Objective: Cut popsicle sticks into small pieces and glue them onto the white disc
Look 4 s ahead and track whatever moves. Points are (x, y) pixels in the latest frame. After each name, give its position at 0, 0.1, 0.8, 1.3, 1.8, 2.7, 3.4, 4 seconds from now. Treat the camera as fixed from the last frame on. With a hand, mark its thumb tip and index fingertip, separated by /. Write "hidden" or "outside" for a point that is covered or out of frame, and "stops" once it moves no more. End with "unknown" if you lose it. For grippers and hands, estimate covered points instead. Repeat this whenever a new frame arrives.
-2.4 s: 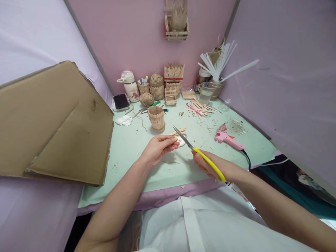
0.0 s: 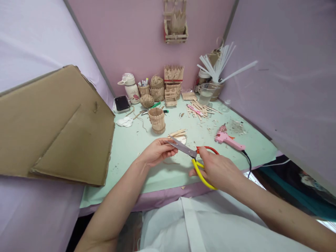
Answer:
scissors with yellow and red handles: (194, 155) (193, 155) (200, 134) (196, 130) (190, 133) (198, 127) (194, 132) (192, 128)
short popsicle stick piece: (172, 143) (172, 143) (178, 144) (181, 148) (182, 155) (181, 146) (176, 143) (179, 145)
left hand: (178, 147)/(180, 145) (178, 148)/(180, 146) (179, 143)/(179, 143) (183, 151)/(183, 154) (186, 160)/(184, 162) (182, 147)/(181, 148) (178, 144)/(175, 146) (180, 146)/(176, 148)
right hand: (188, 168)/(198, 156) (189, 168)/(199, 157) (187, 147)/(194, 146) (182, 149)/(191, 145) (183, 154)/(190, 150) (185, 144)/(193, 143) (187, 140)/(189, 146) (180, 143)/(187, 142)

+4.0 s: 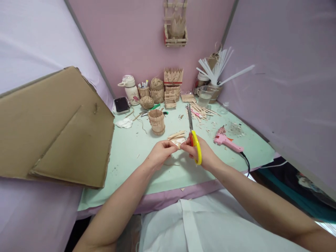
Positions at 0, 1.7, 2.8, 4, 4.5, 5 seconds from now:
scissors with yellow and red handles: (192, 130) (186, 153) (185, 153) (208, 142) (261, 121) (230, 139)
short popsicle stick piece: (178, 146) (175, 142) (175, 144) (176, 146) (158, 149) (141, 151)
left hand: (180, 147)/(176, 150) (177, 141)/(177, 144) (177, 144)/(177, 146) (179, 146)/(176, 147) (249, 196)/(245, 197) (145, 155)/(147, 153)
right hand: (180, 145)/(187, 144) (184, 162)/(193, 169) (183, 161)/(194, 170) (202, 152)/(212, 159) (244, 133)/(250, 145) (216, 153)/(225, 155)

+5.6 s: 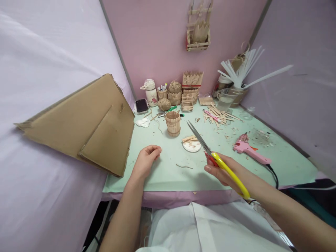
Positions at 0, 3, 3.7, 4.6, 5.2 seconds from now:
scissors with yellow and red handles: (209, 152) (173, 157) stops
short popsicle stick piece: (160, 149) hidden (229, 89) (205, 136) (206, 140)
left hand: (161, 149)/(161, 150) (197, 126)/(195, 132) (200, 130)/(198, 131) (202, 137)/(203, 138) (205, 140)/(207, 141)
right hand: (203, 166)/(215, 170) (220, 76)/(223, 74) (232, 87)/(232, 91) (208, 137)/(206, 140) (208, 138)/(207, 144)

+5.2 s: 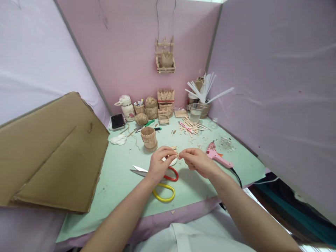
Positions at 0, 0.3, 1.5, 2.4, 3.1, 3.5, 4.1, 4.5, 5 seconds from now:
scissors with yellow and red handles: (152, 176) (152, 176) (152, 176) (150, 176) (156, 181) (157, 182) (181, 184) (194, 167) (186, 171)
short popsicle stick piece: (177, 155) (178, 153) (171, 150) hidden hidden hidden hidden hidden hidden
wooden popsicle stick: hidden hidden hidden hidden (172, 148) (171, 145) (151, 142) (159, 150) (169, 161)
left hand: (176, 155)/(178, 156) (175, 151)/(177, 152) (166, 146)/(169, 147) (165, 148)/(167, 143) (167, 150)/(167, 151) (167, 148)/(167, 148) (156, 143)/(155, 141) (159, 147)/(165, 152) (171, 159)/(170, 158)
right hand: (179, 153)/(179, 159) (181, 153)/(181, 157) (176, 150)/(175, 152) (165, 192)/(164, 182) (174, 188)/(170, 182) (174, 190)/(169, 183) (195, 197)/(196, 195) (194, 185)/(191, 179) (182, 185)/(188, 185)

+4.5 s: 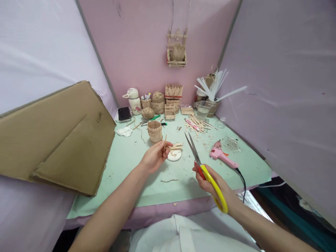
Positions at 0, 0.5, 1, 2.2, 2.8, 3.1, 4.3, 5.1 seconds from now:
scissors with yellow and red handles: (200, 163) (189, 167) (187, 166) (193, 175) (193, 174) (197, 177) (204, 185) (227, 212)
wooden popsicle stick: (165, 143) (175, 154) (180, 166) (180, 174) (181, 175) (180, 173) (187, 173) (201, 197)
left hand: (165, 140)/(171, 145) (178, 152)/(176, 151) (183, 159)/(181, 158) (186, 164)/(184, 165) (188, 166)/(187, 168) (187, 166)/(188, 169) (190, 172)/(194, 176) (208, 197)/(208, 207)
right hand: (200, 179)/(196, 173) (187, 179)/(192, 179) (187, 176)/(190, 181) (196, 182)/(201, 192) (196, 182)/(201, 192) (198, 185)/(206, 195) (201, 203)/(213, 205) (233, 233)/(243, 241)

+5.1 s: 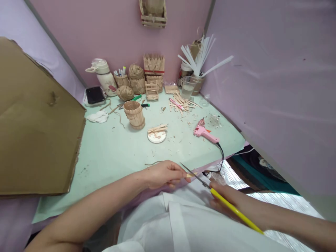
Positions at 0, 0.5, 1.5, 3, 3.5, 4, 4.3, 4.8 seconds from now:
scissors with yellow and red handles: (208, 186) (202, 165) (172, 160) (180, 170) (182, 172) (185, 165) (183, 169) (183, 170)
wooden popsicle stick: (184, 176) (175, 159) (154, 165) (159, 168) (161, 167) (161, 164) (161, 166) (159, 168)
left hand: (190, 175)/(191, 183) (178, 158)/(179, 162) (156, 158)/(158, 154) (162, 169)/(167, 169) (164, 170)/(169, 171) (163, 164)/(167, 162) (163, 166)/(167, 164) (162, 169)/(167, 165)
right hand: (212, 201)/(220, 204) (200, 179)/(209, 183) (171, 177)/(176, 166) (180, 184)/(186, 177) (185, 184)/(188, 178) (187, 179)/(195, 177) (186, 184)/(190, 175) (185, 182)/(189, 177)

